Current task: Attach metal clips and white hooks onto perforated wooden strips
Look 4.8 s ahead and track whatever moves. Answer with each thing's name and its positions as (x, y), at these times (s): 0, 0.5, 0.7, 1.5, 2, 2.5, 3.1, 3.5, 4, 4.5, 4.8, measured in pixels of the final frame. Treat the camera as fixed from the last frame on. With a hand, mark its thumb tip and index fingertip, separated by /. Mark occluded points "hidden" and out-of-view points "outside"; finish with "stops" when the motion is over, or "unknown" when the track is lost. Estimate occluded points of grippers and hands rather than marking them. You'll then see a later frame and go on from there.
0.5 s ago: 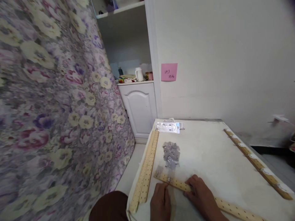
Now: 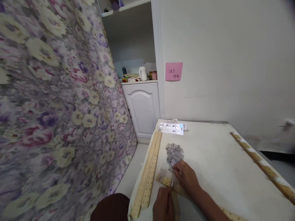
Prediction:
clear adhesive metal hook: (171, 169) (172, 166) (177, 169) (196, 210) (194, 193) (189, 188) (189, 189) stops
left hand: (170, 194)/(174, 193) (170, 194)/(174, 195) (170, 194)/(174, 192) (196, 213)/(193, 218) (190, 205)/(189, 206) (188, 212)/(191, 200) (187, 214)/(191, 199) stops
right hand: (176, 170)/(174, 171) (173, 168)/(172, 169) (179, 171)/(178, 174) (201, 208)/(198, 206) (198, 186)/(194, 183) (193, 183)/(189, 181) (192, 183)/(187, 181) (192, 183)/(188, 181) (192, 183)/(187, 181) (190, 185)/(188, 182) (190, 189)/(188, 182)

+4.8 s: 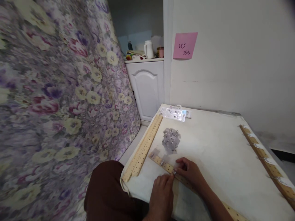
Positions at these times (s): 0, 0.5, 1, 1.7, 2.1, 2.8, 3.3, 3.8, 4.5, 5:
clear adhesive metal hook: hidden hidden hidden hidden (171, 144) (191, 154) (204, 171) (201, 174) (201, 185) (200, 185)
left hand: (168, 189)/(175, 178) (168, 188)/(175, 176) (167, 188)/(174, 177) (168, 186)/(173, 177) (169, 149)/(172, 151) (185, 153)/(185, 153) (198, 173)/(203, 179) (198, 181)/(193, 178) (195, 182)/(194, 186) (188, 178)/(189, 187)
right hand: (177, 170)/(176, 164) (177, 169)/(176, 163) (177, 170)/(176, 163) (196, 175)/(193, 171) (196, 177)/(194, 172) (205, 167)/(200, 164) (209, 169)/(204, 165) (206, 171)/(202, 166) (204, 179)/(200, 176) (202, 177)/(202, 177)

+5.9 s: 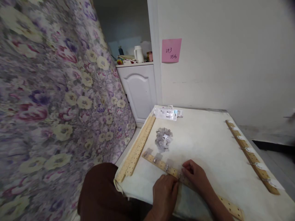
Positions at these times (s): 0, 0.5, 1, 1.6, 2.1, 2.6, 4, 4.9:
left hand: (175, 184)/(177, 186) (175, 183)/(177, 185) (172, 192)/(177, 181) (170, 193)/(178, 179) stops

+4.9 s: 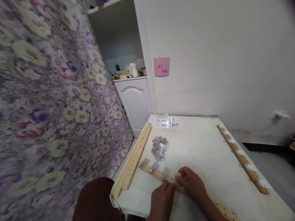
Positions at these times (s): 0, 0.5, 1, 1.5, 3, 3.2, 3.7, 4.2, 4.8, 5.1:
left hand: (172, 189)/(175, 192) (171, 189)/(174, 191) (155, 167)/(159, 167) (153, 154)/(154, 155) (187, 205)/(187, 211) (187, 209)/(190, 213) (190, 210)/(195, 201) unknown
right hand: (180, 177)/(180, 175) (178, 181)/(179, 176) (185, 172)/(184, 172) (186, 171)/(185, 172) (193, 181)/(193, 183) (193, 183)/(192, 185) stops

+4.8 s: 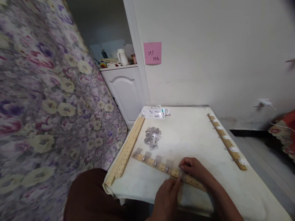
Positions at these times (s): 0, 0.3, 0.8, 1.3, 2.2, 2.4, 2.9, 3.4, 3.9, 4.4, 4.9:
right hand: (182, 168)/(181, 170) (182, 168)/(181, 170) (182, 168)/(181, 170) (182, 168)/(181, 170) (182, 168)/(182, 169) (181, 168)/(181, 170) (182, 174)/(182, 169) (182, 174)/(180, 167) (187, 166)/(186, 164) (184, 173)/(182, 167) (183, 174)/(182, 168)

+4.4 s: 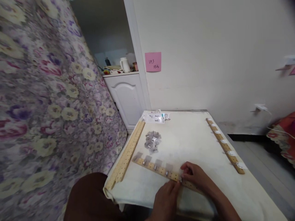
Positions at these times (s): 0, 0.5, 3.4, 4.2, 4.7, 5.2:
clear adhesive metal hook: hidden hidden (175, 158) (195, 169) (205, 175) (203, 174)
left hand: (176, 196)/(181, 182) (177, 196)/(181, 184) (169, 173)/(169, 169) (192, 172)/(187, 178) (209, 200)/(205, 204) (201, 207)/(204, 209)
right hand: (183, 177)/(182, 171) (183, 178)/(182, 172) (182, 158)/(179, 158) (198, 165)/(197, 165) (204, 171)/(203, 172) (205, 173)/(202, 172)

